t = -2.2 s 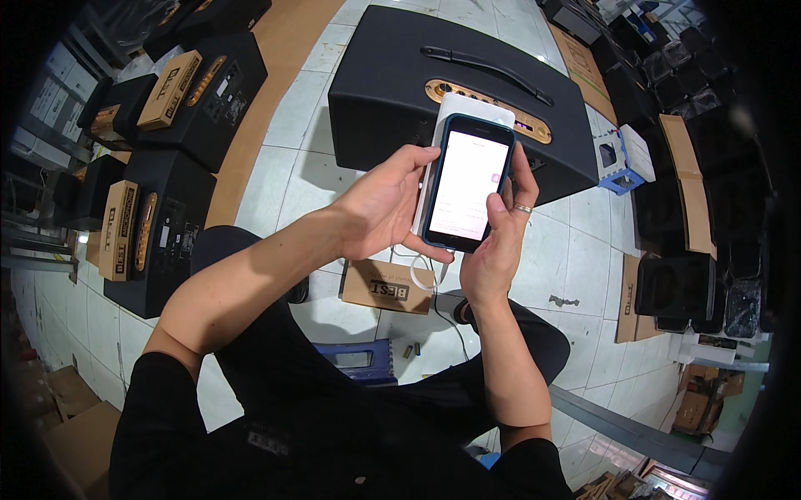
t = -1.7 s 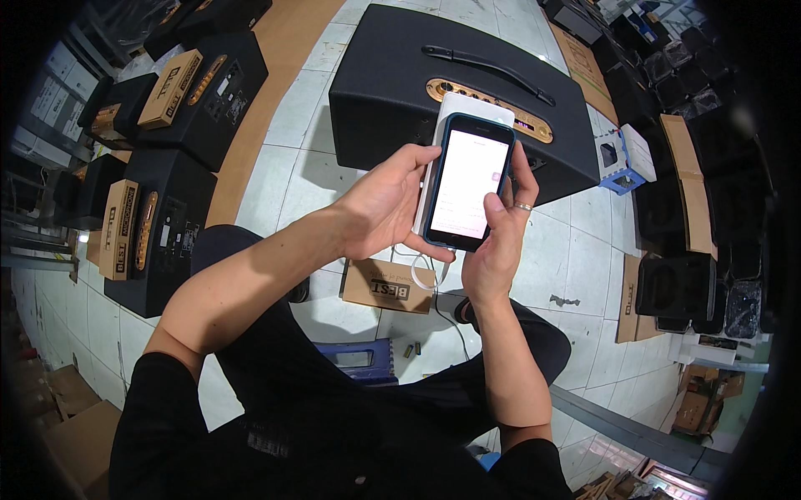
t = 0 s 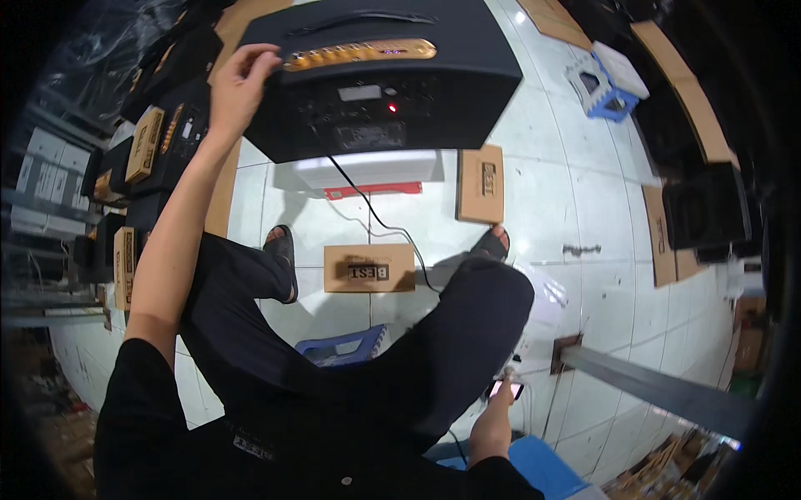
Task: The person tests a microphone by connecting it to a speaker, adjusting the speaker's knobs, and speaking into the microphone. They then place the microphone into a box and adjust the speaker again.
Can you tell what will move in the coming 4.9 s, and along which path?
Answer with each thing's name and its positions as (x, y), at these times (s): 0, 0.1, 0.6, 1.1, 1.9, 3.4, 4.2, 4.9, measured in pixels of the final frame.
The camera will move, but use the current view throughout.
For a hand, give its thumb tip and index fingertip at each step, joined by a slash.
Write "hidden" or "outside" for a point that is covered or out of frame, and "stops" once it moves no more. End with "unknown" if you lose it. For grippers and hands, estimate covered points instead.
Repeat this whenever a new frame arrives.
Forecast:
left hand: (273, 52)/(278, 44) (274, 52)/(279, 40) (285, 73)/(297, 30) (287, 68)/(296, 28) (292, 62)/(299, 27) (292, 61)/(303, 34) stops
right hand: (509, 373)/(508, 397) (514, 376)/(518, 395) (535, 114)/(543, 85) (380, 38)/(374, 23) (327, 61)/(325, 27) (341, 56)/(341, 17) (347, 54)/(351, 15) (354, 53)/(356, 16)

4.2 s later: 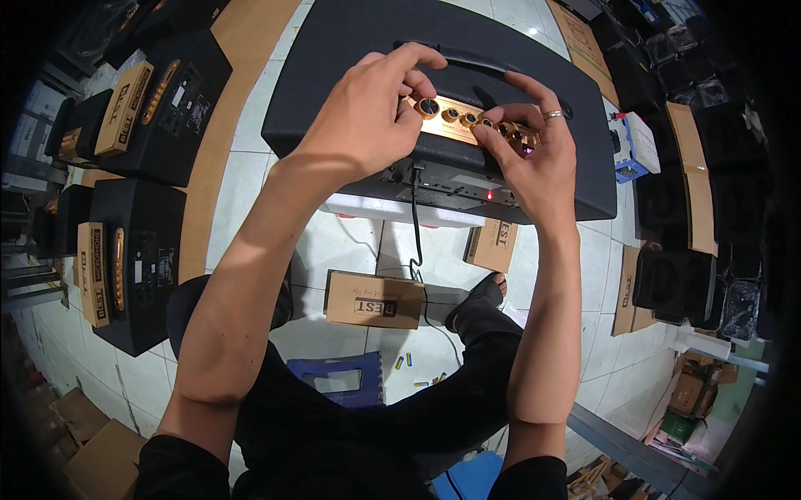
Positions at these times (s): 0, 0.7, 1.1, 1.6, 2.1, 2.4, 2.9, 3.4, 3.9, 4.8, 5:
right hand: (482, 130)/(508, 78) (490, 132)/(511, 81) (498, 136)/(521, 83) (506, 139)/(525, 85) (521, 142)/(544, 90) (517, 145)/(540, 93) (518, 142)/(540, 92) (528, 207)/(539, 210) (519, 195)/(530, 202) stops

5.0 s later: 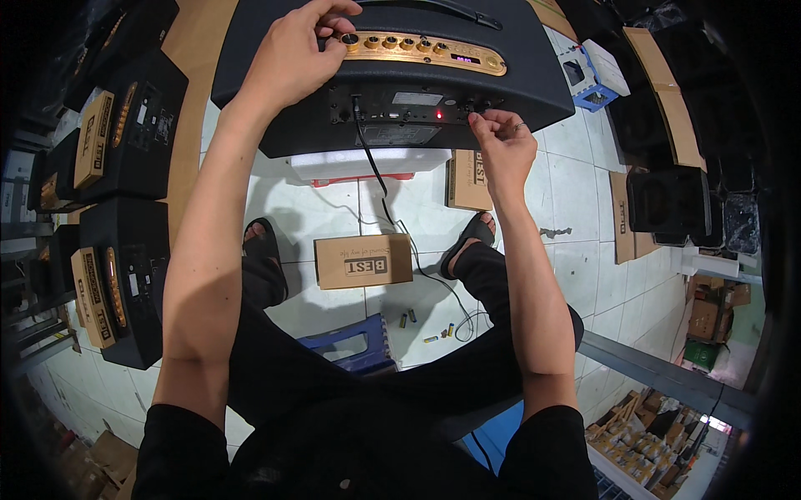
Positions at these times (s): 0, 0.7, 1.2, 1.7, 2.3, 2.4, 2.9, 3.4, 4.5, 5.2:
left hand: (332, 40)/(355, 12) (335, 40)/(358, 12) (337, 40)/(358, 13) (337, 41)/(357, 7) (309, 42)/(330, 15) (315, 37)/(329, 8) (332, 266)/(320, 272) (329, 260)/(328, 263) (344, 253)/(313, 221) (353, 281)/(354, 275)
right hand: (476, 114)/(481, 119) (466, 119)/(472, 125) (460, 115)/(469, 118) (463, 124)/(472, 124) (417, 221)/(419, 218) (405, 270)/(403, 263) (397, 263)/(414, 261) (401, 253)/(400, 258) (424, 263)/(441, 259) (404, 270)/(406, 261)

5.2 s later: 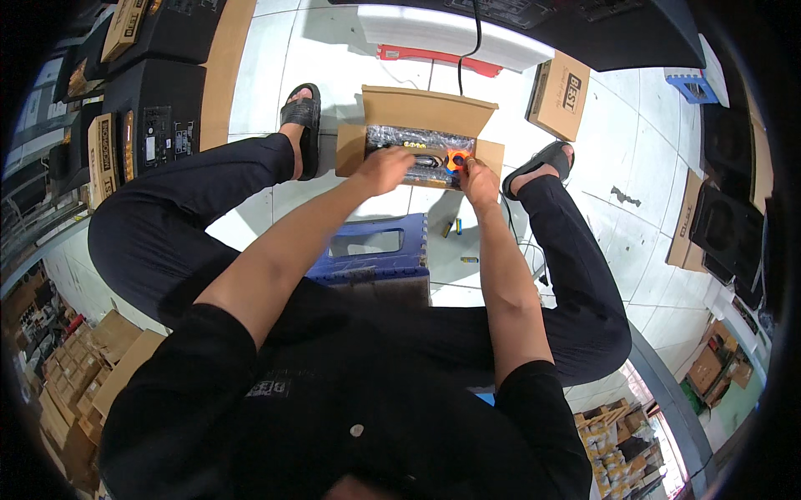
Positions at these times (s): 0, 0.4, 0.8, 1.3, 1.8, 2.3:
bubble-wrapped microphone: (423, 176) (423, 176) (426, 166) (426, 174) (428, 184) (399, 166)
left hand: (402, 169)/(404, 163) (439, 197)/(432, 171) (428, 185)/(440, 167) (437, 196)/(440, 165) (443, 191)/(446, 155) (429, 177)/(435, 148)
right hand: (461, 174)/(467, 165) (462, 170)/(468, 153) (462, 170)/(464, 159) (465, 178)/(459, 175) (457, 165)/(463, 165) (441, 173)/(449, 168)

